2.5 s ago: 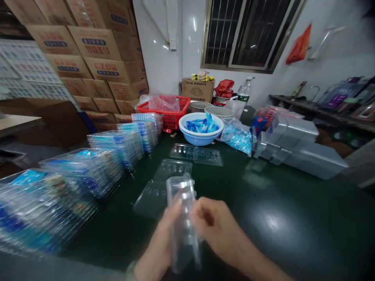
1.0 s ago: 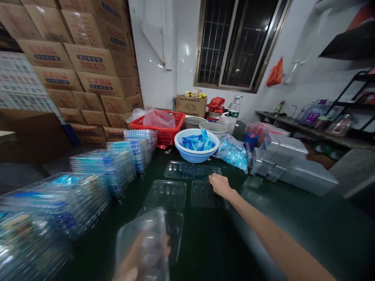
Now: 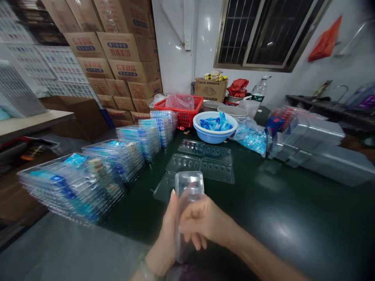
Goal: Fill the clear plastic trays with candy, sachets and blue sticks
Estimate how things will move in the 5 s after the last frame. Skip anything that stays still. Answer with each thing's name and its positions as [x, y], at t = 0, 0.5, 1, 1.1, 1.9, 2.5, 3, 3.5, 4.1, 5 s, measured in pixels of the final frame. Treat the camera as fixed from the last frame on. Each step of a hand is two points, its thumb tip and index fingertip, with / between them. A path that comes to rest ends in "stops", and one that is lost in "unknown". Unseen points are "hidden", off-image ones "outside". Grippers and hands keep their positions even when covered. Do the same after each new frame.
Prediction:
thin stack of clear plastic trays: [189, 205] [188, 202] [145, 211] [144, 220] [160, 211] [169, 211] [165, 216] [134, 229] [155, 221] [184, 210]
clear plastic tray: hidden hidden [219, 200] [219, 200] [219, 191] stops
clear plastic tray: hidden hidden hidden hidden hidden hidden hidden [147, 229] [163, 217] [159, 207]
left hand: [177, 191]/[198, 189] [184, 200]/[194, 189] [140, 208]/[152, 192] [143, 213]/[153, 203] [158, 191]/[170, 190] [161, 209]/[172, 199] [155, 214]/[169, 203] [129, 215]/[144, 197] unknown
right hand: [180, 228]/[184, 234] [184, 235]/[189, 239] [237, 227]/[236, 232] [230, 223]/[228, 225] [214, 214]/[216, 214] [159, 244]/[166, 252] [153, 251]/[160, 260] [164, 245]/[165, 250] [168, 237]/[167, 237] [177, 238]/[179, 251]

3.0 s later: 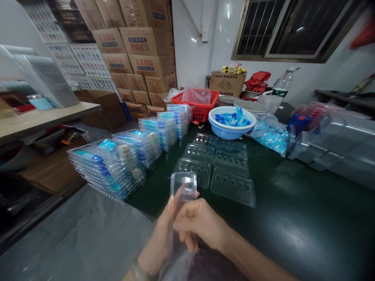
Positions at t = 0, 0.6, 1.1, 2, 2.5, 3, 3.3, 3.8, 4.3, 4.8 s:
thin stack of clear plastic trays: [183, 199] [158, 205] [175, 202] [202, 196] [196, 202] [158, 185] [158, 184] [140, 192] [147, 189] [230, 186]
clear plastic tray: hidden [174, 204] [181, 199] [186, 186] [186, 186] [186, 186] [186, 186] [188, 195] [185, 200] [195, 185]
clear plastic tray: hidden hidden hidden hidden [221, 213] [225, 215] [224, 216] [234, 215] stops
left hand: [176, 195]/[186, 189] [155, 193]/[165, 180] unknown
right hand: [175, 225]/[181, 234] [186, 221]/[187, 225] [184, 218]/[182, 218] [197, 217]/[199, 228] [236, 225]/[242, 231] [244, 248]/[240, 248] [236, 236]/[238, 234] [192, 226]/[189, 223] [195, 224]/[195, 225] [221, 202]/[225, 212]

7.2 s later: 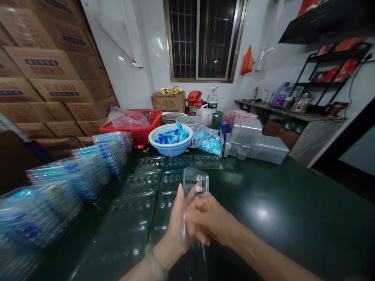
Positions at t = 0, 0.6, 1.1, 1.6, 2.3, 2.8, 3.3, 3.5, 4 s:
thin stack of clear plastic trays: [195, 197] [171, 199] [160, 198] [192, 193] [215, 203] [216, 194] stops
clear plastic tray: hidden [206, 191] [208, 178] stops
left hand: [184, 187]/[202, 185] [173, 189]/[175, 180] [156, 190]/[163, 181] [195, 189]/[189, 179] [166, 173]/[165, 167] [192, 167]/[188, 162] [255, 172]/[251, 163] [269, 160]/[268, 150] [253, 128]/[254, 120]
right hand: [186, 216]/[191, 230] [220, 200]/[222, 204] [222, 186]/[220, 188] [192, 227]/[197, 229] [242, 218]/[235, 219] [248, 198]/[246, 193] [288, 155]/[294, 152] [283, 146]/[289, 145] [260, 118]/[264, 119]

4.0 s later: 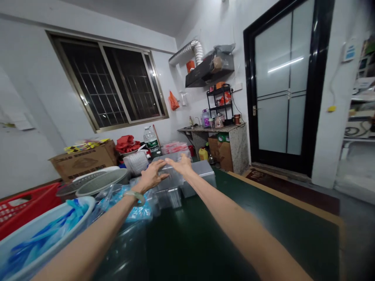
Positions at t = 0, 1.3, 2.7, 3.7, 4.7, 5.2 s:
thick stack of clear plastic trays: [170, 166] [162, 171] outside hidden hidden hidden
left hand: [169, 174]/[169, 163] [166, 176]/[167, 166] [101, 251]/[137, 222] unknown
right hand: [172, 160]/[181, 156] [173, 166]/[177, 170] [196, 262]/[183, 271] unknown

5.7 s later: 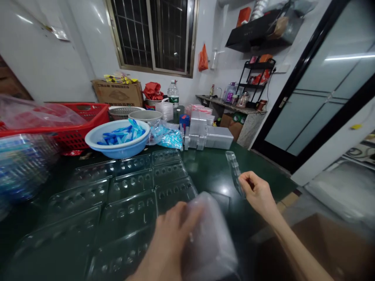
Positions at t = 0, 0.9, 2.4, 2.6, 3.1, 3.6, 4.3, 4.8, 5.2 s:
clear plastic tray: [236, 174] [190, 220] [186, 219] [178, 219] [172, 223] [156, 249] [155, 247] [157, 247] [158, 242]
right hand: [240, 180]/[241, 184] [188, 233]/[190, 247] [186, 226]/[183, 230] [210, 222]/[194, 218] [178, 235]/[181, 242] [144, 251]/[149, 254] [146, 241]/[150, 252] [147, 240]/[152, 251] [151, 239]/[150, 247]

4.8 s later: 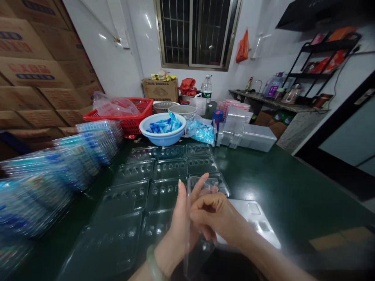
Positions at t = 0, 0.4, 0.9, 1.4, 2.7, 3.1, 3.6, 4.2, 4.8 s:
clear plastic tray: [201, 222] [202, 219] [237, 163] [227, 155] [233, 156] [237, 153] [240, 142] [240, 142] [238, 147]
clear plastic tray: hidden [194, 221] [178, 200] [176, 183] [247, 177] [240, 176] [241, 174] [241, 174] [238, 167]
left hand: [183, 184]/[207, 177] [192, 185]/[197, 173] [175, 177]/[176, 163] [169, 162]/[174, 156] [249, 231]/[248, 188] [223, 151]/[220, 147] [220, 135]/[217, 132] [225, 135]/[222, 132] [230, 156]/[226, 154]
right hand: [192, 214]/[196, 224] [195, 215]/[195, 221] [252, 167]/[253, 171] [232, 162]/[229, 162] [267, 182]/[254, 177] [263, 186]/[249, 176] [236, 147]/[233, 140] [241, 147]/[240, 140] [243, 178]/[240, 167]

